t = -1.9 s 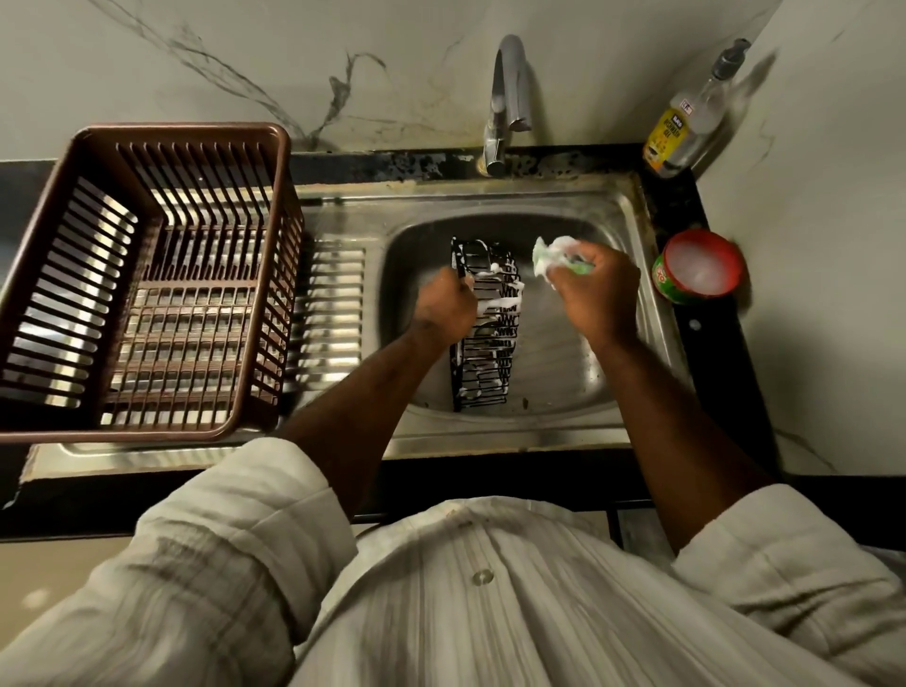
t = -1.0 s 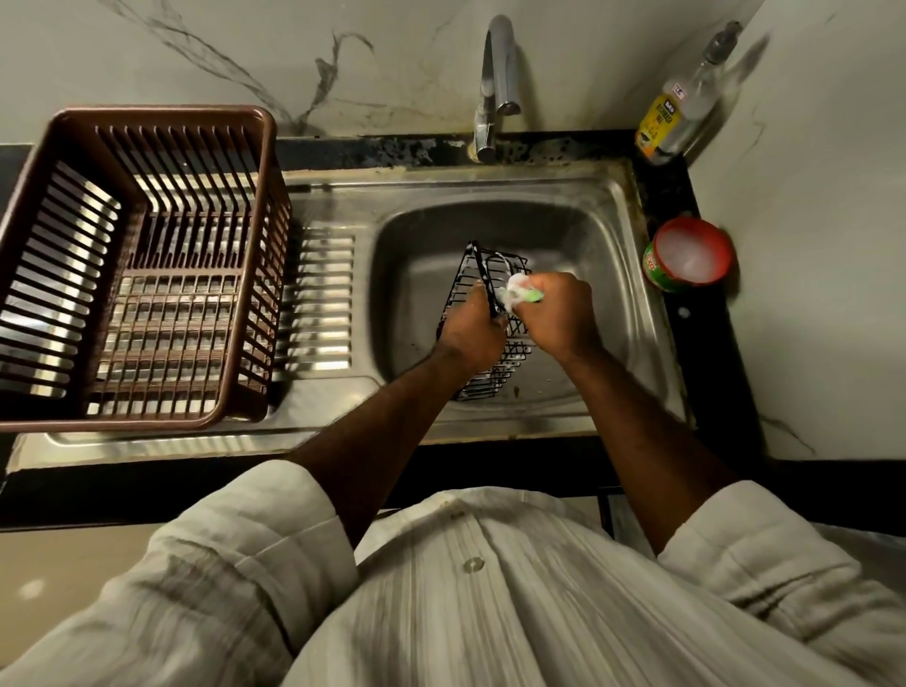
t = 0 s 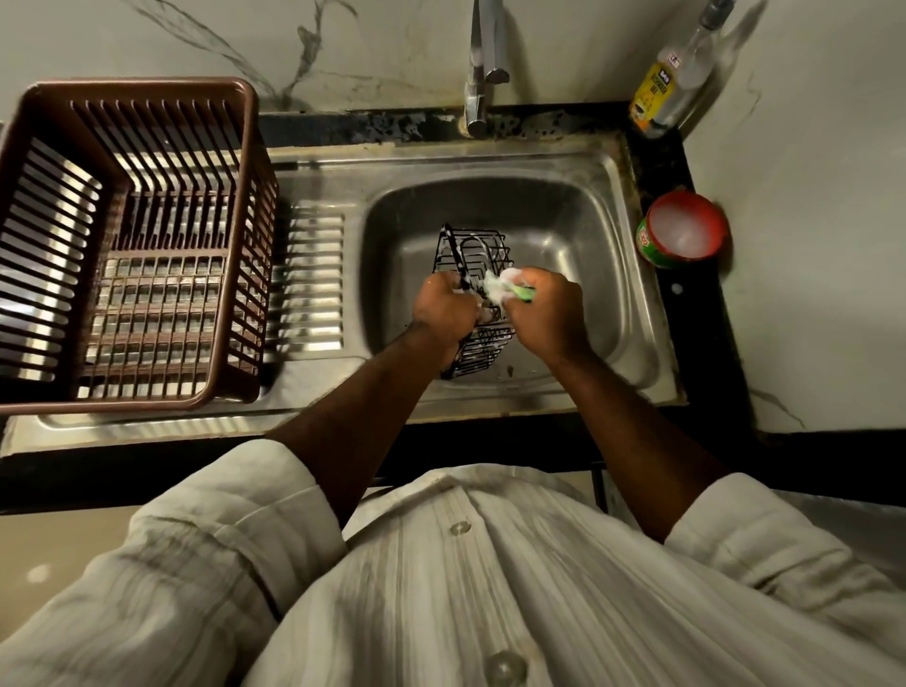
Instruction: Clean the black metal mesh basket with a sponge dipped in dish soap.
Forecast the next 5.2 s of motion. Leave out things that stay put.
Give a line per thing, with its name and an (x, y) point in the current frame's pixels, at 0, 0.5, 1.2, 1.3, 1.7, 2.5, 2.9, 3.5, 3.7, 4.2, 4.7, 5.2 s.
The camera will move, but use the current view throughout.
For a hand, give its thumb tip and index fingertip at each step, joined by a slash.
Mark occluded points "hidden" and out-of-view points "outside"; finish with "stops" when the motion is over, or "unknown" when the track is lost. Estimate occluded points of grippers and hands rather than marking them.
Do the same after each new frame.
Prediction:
black wire mesh basket: (474, 300) (468, 299) (468, 298) (469, 298) (466, 297) (462, 305) (458, 307) (466, 310) (461, 312) (457, 310) stops
soapy green sponge: (507, 288) (507, 283) (498, 274) (501, 277) (527, 246) (493, 279) (497, 263) (484, 264) (456, 275) (453, 243) (490, 230) (469, 235)
left hand: (475, 311)/(463, 285) (456, 298)/(457, 290) (450, 290)/(461, 293) (450, 287)/(460, 292) (442, 288)/(455, 292) (440, 288)/(441, 304) (440, 288)/(439, 308) (451, 290)/(444, 307) (443, 291)/(437, 302) (436, 286)/(430, 301) (440, 283)/(433, 284) (447, 264)/(429, 272)
right hand: (500, 287)/(507, 277) (500, 284)/(501, 273) (501, 278)/(491, 278) (507, 282)/(497, 275) (526, 253)/(523, 242) (492, 287)/(490, 276) (500, 269)/(500, 259) (485, 274)/(481, 271) (453, 279)/(455, 283) (457, 241)/(464, 250) (489, 233)/(489, 229) (473, 245)/(467, 235)

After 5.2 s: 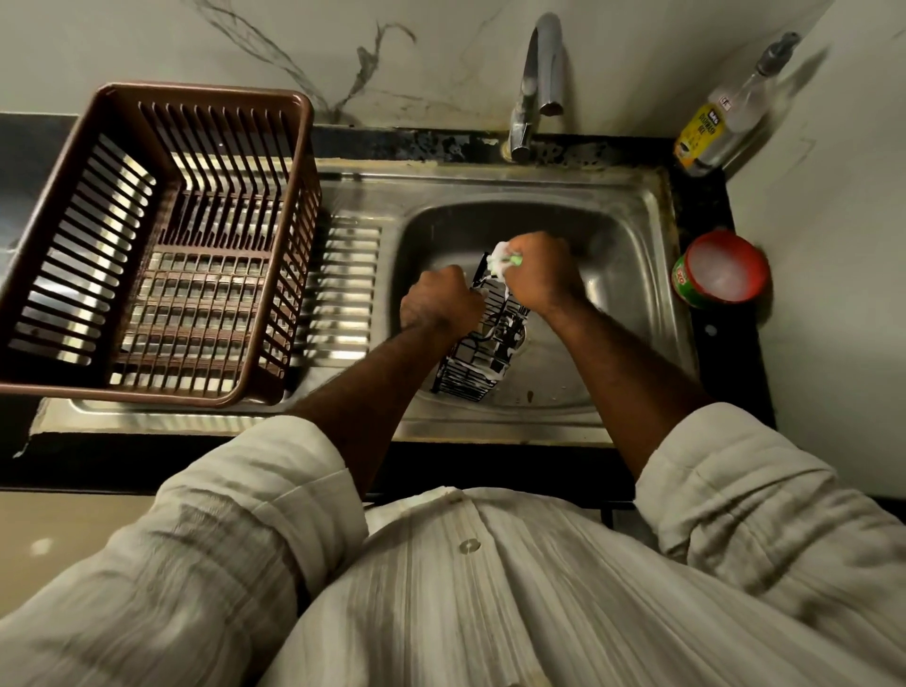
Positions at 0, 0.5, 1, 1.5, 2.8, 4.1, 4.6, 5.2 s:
soapy green sponge: (504, 259) (525, 278) (501, 275) (494, 266) (514, 259) (563, 300) (548, 306) (535, 325)
left hand: (481, 286)/(462, 292) (476, 284)/(459, 292) (470, 289)/(460, 294) (473, 289)/(460, 298) (474, 291)/(466, 294) (435, 272)/(443, 290) (412, 314)/(423, 317) (435, 342)/(411, 307)
right hand: (508, 270)/(503, 259) (519, 285)/(523, 280) (515, 289)/(503, 287) (514, 288)/(495, 262) (537, 273)/(519, 248) (563, 313)/(570, 288) (551, 322)/(562, 296) (541, 342)/(551, 313)

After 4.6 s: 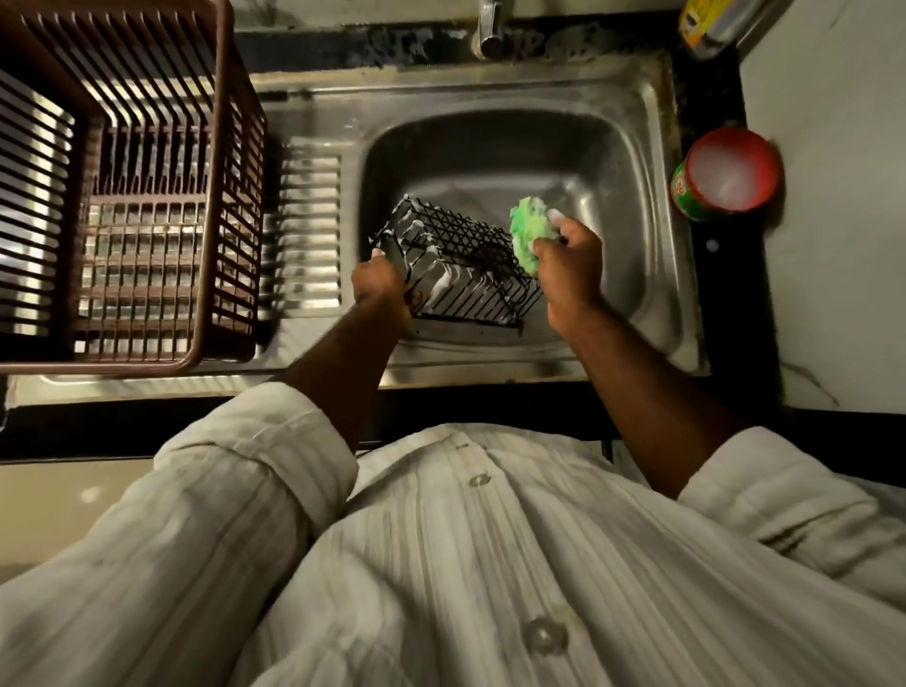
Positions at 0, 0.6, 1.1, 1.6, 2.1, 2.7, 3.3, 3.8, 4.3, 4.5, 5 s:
soapy green sponge: (531, 232) (517, 255) (471, 243) (460, 263) (464, 263) (483, 259) (479, 259) (518, 249) (512, 254) (479, 258) (523, 251)
left hand: (382, 253)/(396, 255) (411, 282)/(383, 245) (407, 288)/(387, 249) (388, 275)/(382, 255) (407, 275)/(406, 255) (457, 269)/(434, 241) (473, 311)/(434, 250) (464, 307)/(433, 245) (467, 308)/(433, 245) (464, 307)/(431, 242) (463, 306)/(428, 237)
right hand: (534, 251)/(546, 220) (524, 274)/(534, 240) (493, 274)/(482, 239) (492, 291)/(459, 256) (490, 282)/(458, 257) (513, 287)/(479, 268) (498, 275)/(483, 265) (534, 274)/(511, 266) (517, 259)/(514, 263) (489, 267)/(482, 269) (537, 267)/(523, 265)

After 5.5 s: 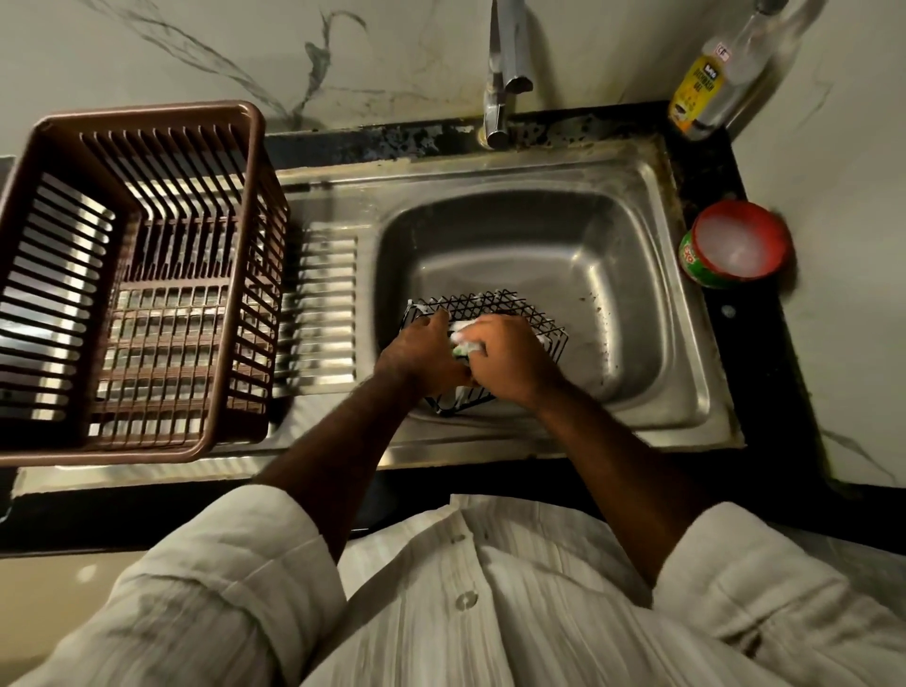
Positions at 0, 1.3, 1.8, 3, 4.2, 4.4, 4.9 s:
soapy green sponge: (464, 337) (527, 319) (486, 330) (500, 323) (507, 318) (489, 322) (486, 317)
left hand: (475, 376)/(446, 325) (481, 373)/(446, 320) (480, 370)/(449, 329) (484, 375)/(448, 328) (484, 375)/(438, 314) (484, 376)/(437, 301) (481, 377)/(437, 320)
right hand: (478, 343)/(462, 345) (532, 333)/(528, 314) (511, 351)/(478, 334) (525, 341)/(496, 331) (520, 321)/(511, 318) (505, 337)/(492, 317) (509, 333)/(488, 322)

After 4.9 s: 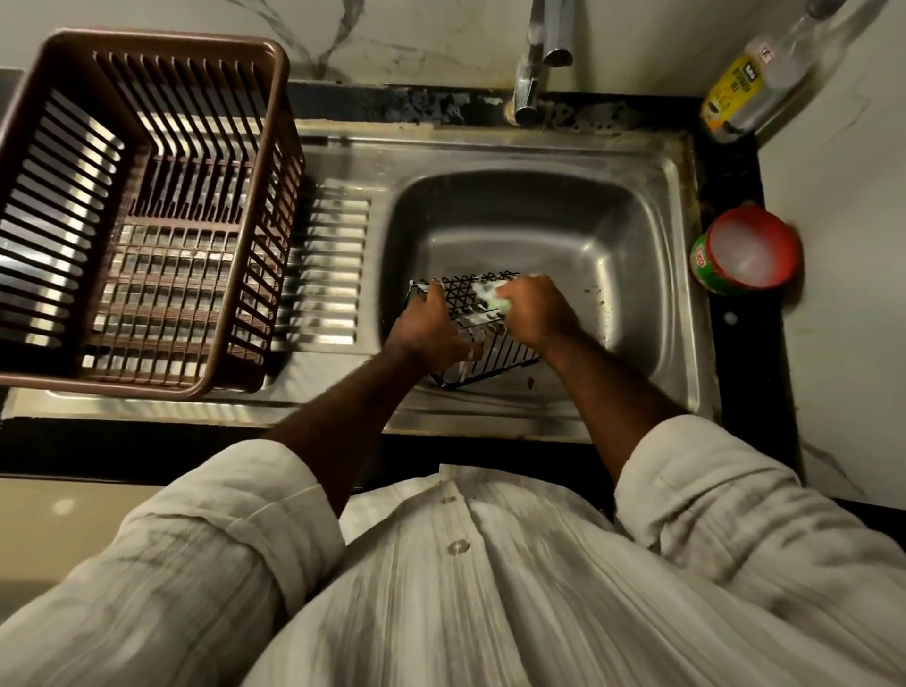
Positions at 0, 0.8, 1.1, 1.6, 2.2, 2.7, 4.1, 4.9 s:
soapy green sponge: (493, 296) (502, 292) (488, 290) (520, 289) (497, 285) (454, 278) (465, 289) (473, 307)
left hand: (481, 355)/(443, 293) (477, 360)/(439, 265) (470, 357)/(429, 265) (466, 363)/(432, 259) (463, 362)/(432, 272) (459, 355)/(428, 274) (458, 352)/(433, 270) (461, 349)/(434, 269)
right hand: (513, 315)/(493, 301) (522, 316)/(496, 293) (506, 314)/(484, 285) (536, 315)/(517, 293) (516, 313)/(492, 293) (480, 314)/(445, 289) (482, 331)/(457, 297) (484, 340)/(464, 321)

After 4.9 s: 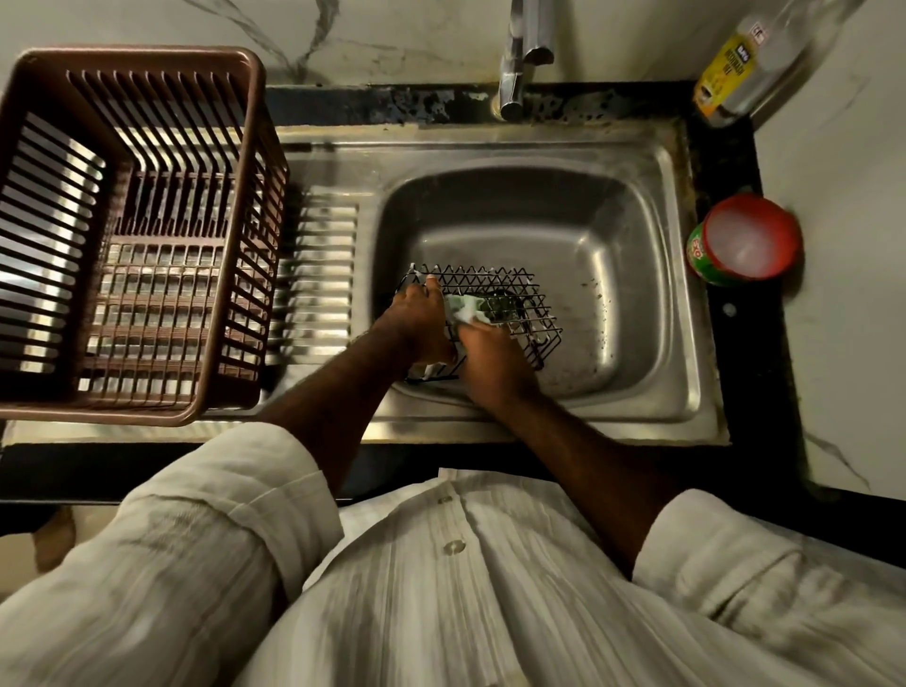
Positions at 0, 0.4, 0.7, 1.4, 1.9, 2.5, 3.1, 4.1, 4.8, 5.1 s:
black wire mesh basket: (477, 320) (471, 322) (472, 320) (472, 321) (477, 320) (473, 317) (471, 317) (483, 318) (478, 291) (482, 283)
soapy green sponge: (466, 310) (530, 305) (514, 285) (483, 282) (452, 293) (519, 251) (455, 275) (531, 289) (547, 255) (530, 240)
left hand: (456, 353)/(425, 273) (456, 352)/(426, 272) (456, 351)/(429, 274) (456, 353)/(429, 283) (454, 353)/(435, 291) (458, 352)/(430, 281) (455, 353)/(424, 288) (486, 338)/(445, 251) (475, 220)/(464, 270) (487, 229)/(473, 256)
right hand: (479, 344)/(457, 325) (540, 325)/(529, 319) (520, 304)/(515, 286) (515, 312)/(468, 273) (472, 325)/(439, 283) (525, 275)/(525, 243) (465, 289)/(445, 281) (536, 305)/(540, 286) (537, 285)/(545, 260) (517, 271)/(523, 251)

